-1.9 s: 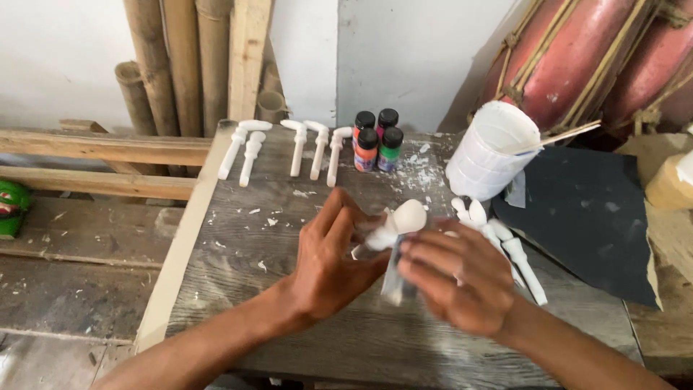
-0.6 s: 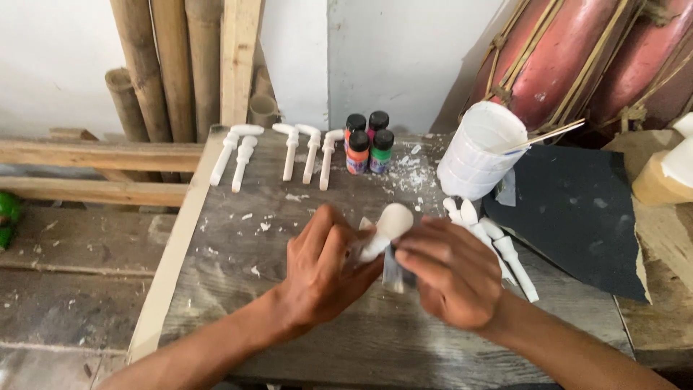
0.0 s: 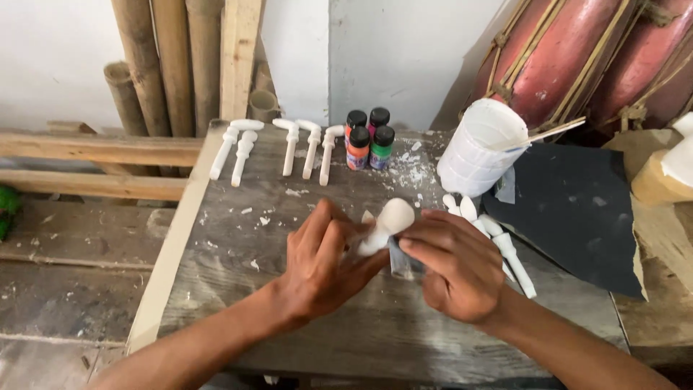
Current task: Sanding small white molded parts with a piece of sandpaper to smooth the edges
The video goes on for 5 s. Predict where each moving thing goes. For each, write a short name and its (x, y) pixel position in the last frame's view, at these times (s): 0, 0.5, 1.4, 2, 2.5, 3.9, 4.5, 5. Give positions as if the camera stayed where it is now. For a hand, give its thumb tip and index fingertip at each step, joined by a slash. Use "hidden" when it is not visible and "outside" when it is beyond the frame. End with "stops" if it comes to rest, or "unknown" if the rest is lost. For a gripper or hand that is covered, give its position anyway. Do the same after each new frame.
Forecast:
white molded part with flared collar: (383, 232) (382, 227) (378, 218) (386, 229) (383, 229) (390, 217) (389, 213) (382, 211)
small folded gray sandpaper piece: (401, 258) (389, 269) (396, 261) (407, 255) (392, 265) (445, 200) (438, 205) (411, 246)
left hand: (390, 241)/(361, 226) (377, 232)/(362, 225) (383, 225)/(355, 214) (390, 234)/(365, 224) (389, 245)/(369, 219) (395, 230)/(392, 196) (391, 219)/(383, 208) (388, 218)/(377, 179)
right hand: (423, 266)/(406, 244) (399, 279)/(397, 259) (420, 292)/(400, 252) (427, 248)/(404, 241) (409, 264)/(399, 255) (449, 208)/(452, 196) (444, 210)/(489, 169) (408, 249)/(403, 252)

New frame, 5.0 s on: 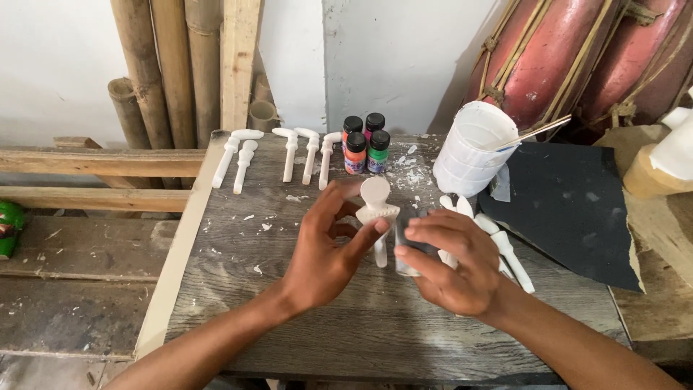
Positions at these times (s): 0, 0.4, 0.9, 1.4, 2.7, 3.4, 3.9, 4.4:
white molded part with flared collar: (378, 214) (382, 215) (382, 213) (383, 210) (387, 216) (367, 206) (372, 205) (378, 229)
small folded gray sandpaper piece: (406, 247) (425, 234) (435, 217) (424, 216) (428, 219) (394, 203) (396, 209) (399, 233)
left hand: (383, 221)/(372, 185) (387, 226)/(396, 203) (387, 223)/(388, 196) (383, 219)/(383, 185) (387, 227)/(387, 184) (375, 217)/(372, 191) (381, 215)/(378, 184) (394, 242)/(395, 211)
right hand: (404, 250)/(398, 253) (418, 235)/(425, 228) (418, 230)/(446, 201) (397, 228)/(408, 211) (408, 226)/(419, 220) (404, 222)/(384, 217) (411, 218)/(400, 217) (411, 219)/(409, 225)

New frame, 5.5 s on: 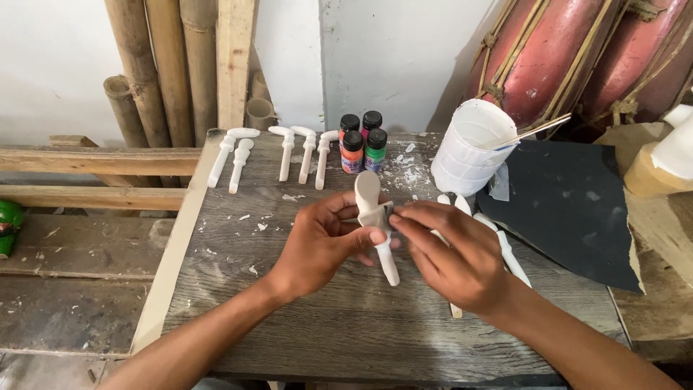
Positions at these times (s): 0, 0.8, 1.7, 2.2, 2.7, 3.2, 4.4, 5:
small folded gray sandpaper piece: (390, 219) (411, 218) (426, 225) (414, 224) (415, 221) (412, 222) (416, 222) (426, 225)
left hand: (385, 237)/(384, 202) (397, 246)/(391, 201) (394, 231)/(396, 203) (388, 223)/(400, 213) (385, 218)/(399, 213) (383, 217)/(392, 214) (389, 221)/(399, 218) (383, 218)/(394, 208)
right hand: (410, 222)/(391, 220) (407, 221)/(410, 219) (409, 212)/(420, 213) (391, 220)/(401, 222) (396, 217)/(402, 219) (393, 219)/(400, 218) (399, 213)/(409, 219) (402, 212)/(409, 214)

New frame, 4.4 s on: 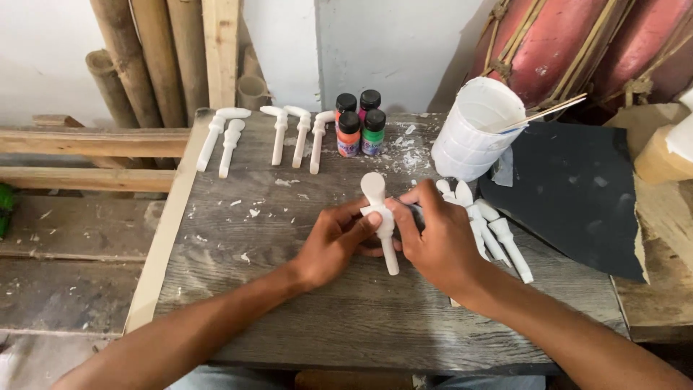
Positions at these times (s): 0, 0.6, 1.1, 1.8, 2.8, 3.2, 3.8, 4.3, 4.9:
white molded part with flared collar: (382, 220) (381, 213) (382, 222) (386, 225) (344, 196) (372, 201) (362, 197) (363, 197) (374, 197)
small folded gray sandpaper piece: (414, 213) (425, 217) (419, 219) (445, 191) (416, 210) (414, 202) (411, 190) (402, 197) (385, 204)
left hand: (385, 212)/(397, 208) (379, 209)/(391, 197) (386, 219)/(395, 202) (385, 222)/(397, 201) (349, 184)/(336, 177) (366, 202)/(362, 189) (350, 191)/(373, 185) (363, 213)/(373, 190) (374, 217)/(380, 183)
right hand: (396, 204)/(407, 210) (399, 203)/(407, 206) (397, 206)/(410, 208) (425, 174)/(439, 179) (390, 202)/(385, 190) (412, 182)/(407, 167) (409, 190)/(404, 164) (402, 195)/(393, 193) (393, 202)/(385, 207)

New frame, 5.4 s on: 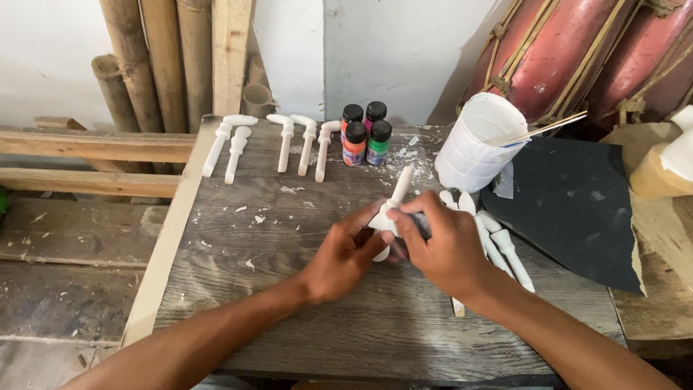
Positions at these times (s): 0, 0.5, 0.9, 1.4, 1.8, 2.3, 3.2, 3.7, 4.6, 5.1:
left hand: (393, 234)/(401, 199) (388, 234)/(396, 203) (389, 230)/(399, 202) (394, 238)/(407, 219) (389, 233)/(400, 208) (392, 238)/(404, 210) (393, 239)/(407, 218) (389, 232)/(398, 203) (391, 235)/(398, 204) (397, 244)/(408, 215)
right hand: (397, 219)/(404, 217) (391, 216)/(400, 217) (383, 222)/(397, 223) (399, 211)/(412, 213) (391, 221)/(404, 220) (395, 216)/(406, 218) (395, 217)/(405, 218) (385, 225)/(399, 224) (392, 213)/(408, 215) (402, 210)/(413, 210)

